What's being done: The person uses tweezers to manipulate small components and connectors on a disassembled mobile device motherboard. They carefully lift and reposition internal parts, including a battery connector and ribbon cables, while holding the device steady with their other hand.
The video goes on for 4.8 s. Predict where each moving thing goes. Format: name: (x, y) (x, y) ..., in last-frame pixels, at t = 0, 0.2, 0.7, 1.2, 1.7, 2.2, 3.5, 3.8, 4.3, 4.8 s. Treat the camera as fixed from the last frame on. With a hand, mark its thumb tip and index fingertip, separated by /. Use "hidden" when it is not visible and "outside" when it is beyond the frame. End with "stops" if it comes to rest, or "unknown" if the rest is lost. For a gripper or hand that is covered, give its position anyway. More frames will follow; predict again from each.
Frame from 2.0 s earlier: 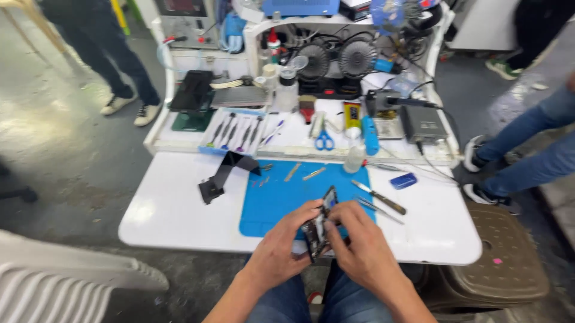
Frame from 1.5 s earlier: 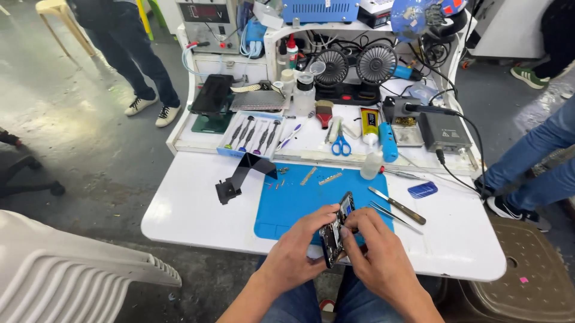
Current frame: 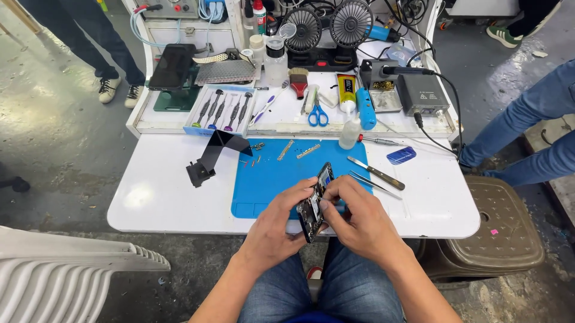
metal tweezers: (376, 186) (376, 186) (376, 186) (376, 186) (376, 186) (376, 186) (378, 181) (375, 176) (373, 178) (331, 222)
left hand: (323, 230)/(311, 193) (323, 229)/(312, 192) (323, 230)/(312, 191) (322, 229)/(312, 190) (322, 228)/(309, 187) (310, 210)/(300, 166) (296, 226)/(282, 211) (286, 229)/(283, 214) (289, 229)/(282, 204) (302, 234)/(299, 208)
right hand: (324, 203)/(326, 206) (323, 201)/(327, 204) (325, 200)/(326, 205) (322, 198)/(328, 204) (323, 199)/(326, 205) (320, 180)/(317, 188) (369, 186)/(372, 178) (375, 185)/(382, 178) (386, 184)/(389, 186) (342, 227)/(334, 222)

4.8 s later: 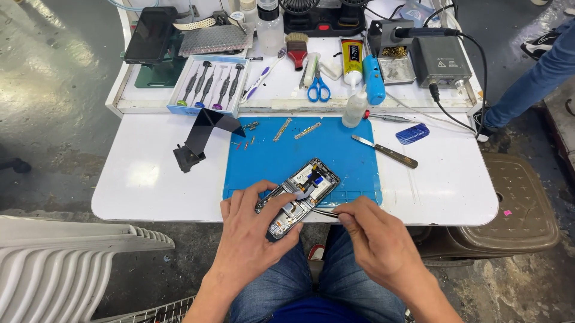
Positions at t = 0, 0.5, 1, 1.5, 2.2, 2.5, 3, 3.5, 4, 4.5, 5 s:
metal tweezers: (331, 213) (358, 206) (346, 211) (326, 207) (315, 207) (318, 209) (314, 209) (353, 209) (324, 210) (322, 208) (315, 203)
left hand: (299, 225)/(295, 196) (304, 225)/(297, 195) (305, 218)/(297, 190) (305, 219)/(296, 194) (303, 220)/(295, 192) (303, 220)/(294, 192) (303, 219)/(293, 193) (304, 219)/(293, 196) (305, 218)/(289, 206) stops
right hand: (343, 218)/(335, 212) (350, 210)/(349, 189) (336, 216)/(344, 204) (327, 215)/(329, 202) (325, 212)/(331, 219) (327, 210)/(326, 216) (324, 214)/(330, 223) (351, 214)/(355, 208) (325, 214)/(325, 216) (324, 214)/(323, 216) (321, 212)/(320, 212)

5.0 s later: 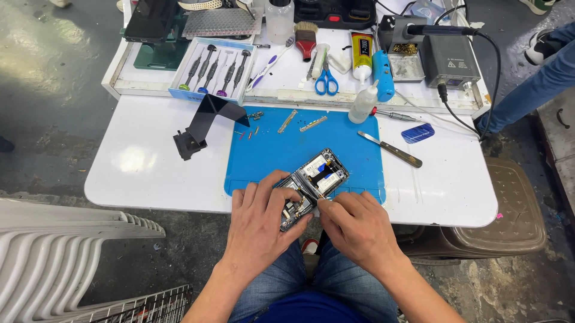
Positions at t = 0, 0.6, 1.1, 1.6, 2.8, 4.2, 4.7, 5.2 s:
metal tweezers: (319, 197) (319, 200) (325, 205) (323, 206) (323, 204) (348, 191) (356, 192) (366, 195)
left hand: (308, 214)/(293, 199) (306, 213)/(295, 198) (306, 216)/(293, 200) (308, 216)/(292, 201) (307, 215)/(292, 201) (298, 181)/(293, 185) (298, 178)/(289, 177) (223, 222)/(230, 209)
right hand: (324, 207)/(324, 206) (325, 207)/(323, 210) (328, 210)/(327, 219) (329, 211)/(327, 218) (321, 214)/(325, 218) (343, 194)/(340, 180) (351, 195)/(347, 179) (355, 194)/(351, 172)

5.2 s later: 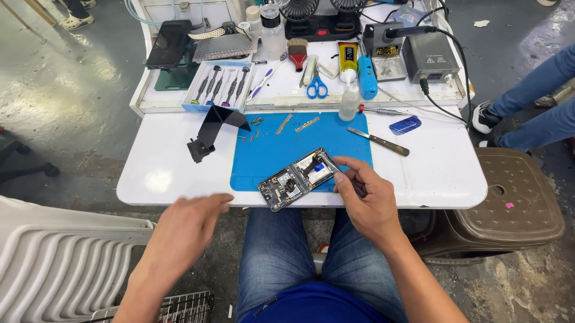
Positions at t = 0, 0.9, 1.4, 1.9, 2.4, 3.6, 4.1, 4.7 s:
metal tweezers: (346, 178) (370, 176) (383, 174) (383, 174) (361, 159) (304, 158) stops
left hand: (225, 210)/(232, 200) (277, 153)/(277, 156) (274, 140)/(269, 130) (281, 153)/(281, 137) (281, 156)/(279, 140) (283, 162)/(272, 153) stops
right hand: (337, 178)/(334, 160) (322, 163)/(318, 134) (315, 139)/(311, 141) (312, 150)/(310, 150) (371, 162)/(374, 162) (313, 158)/(305, 156) stops

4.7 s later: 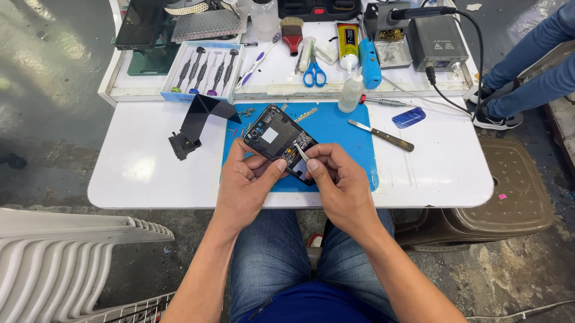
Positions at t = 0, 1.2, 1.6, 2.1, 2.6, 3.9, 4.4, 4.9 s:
left hand: (284, 163)/(269, 152) (283, 163)/(269, 153) (283, 163)/(271, 152) (280, 163)/(270, 150) (281, 162)/(272, 149) (283, 159)/(263, 143) (276, 156)/(261, 137) (277, 155)/(263, 134)
right hand: (312, 159)/(304, 155) (318, 154)/(308, 154) (318, 153)/(308, 153) (317, 154)/(308, 153) (317, 153)/(310, 152) (308, 157)/(302, 157) (315, 168)/(315, 162) (319, 157)/(316, 155)

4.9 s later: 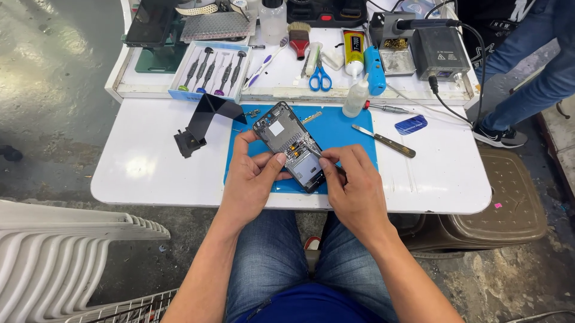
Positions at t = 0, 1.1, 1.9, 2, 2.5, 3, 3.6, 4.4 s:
metal tweezers: (319, 154) (320, 158) (317, 158) (318, 158) (320, 158) (325, 157) (325, 157) (330, 161)

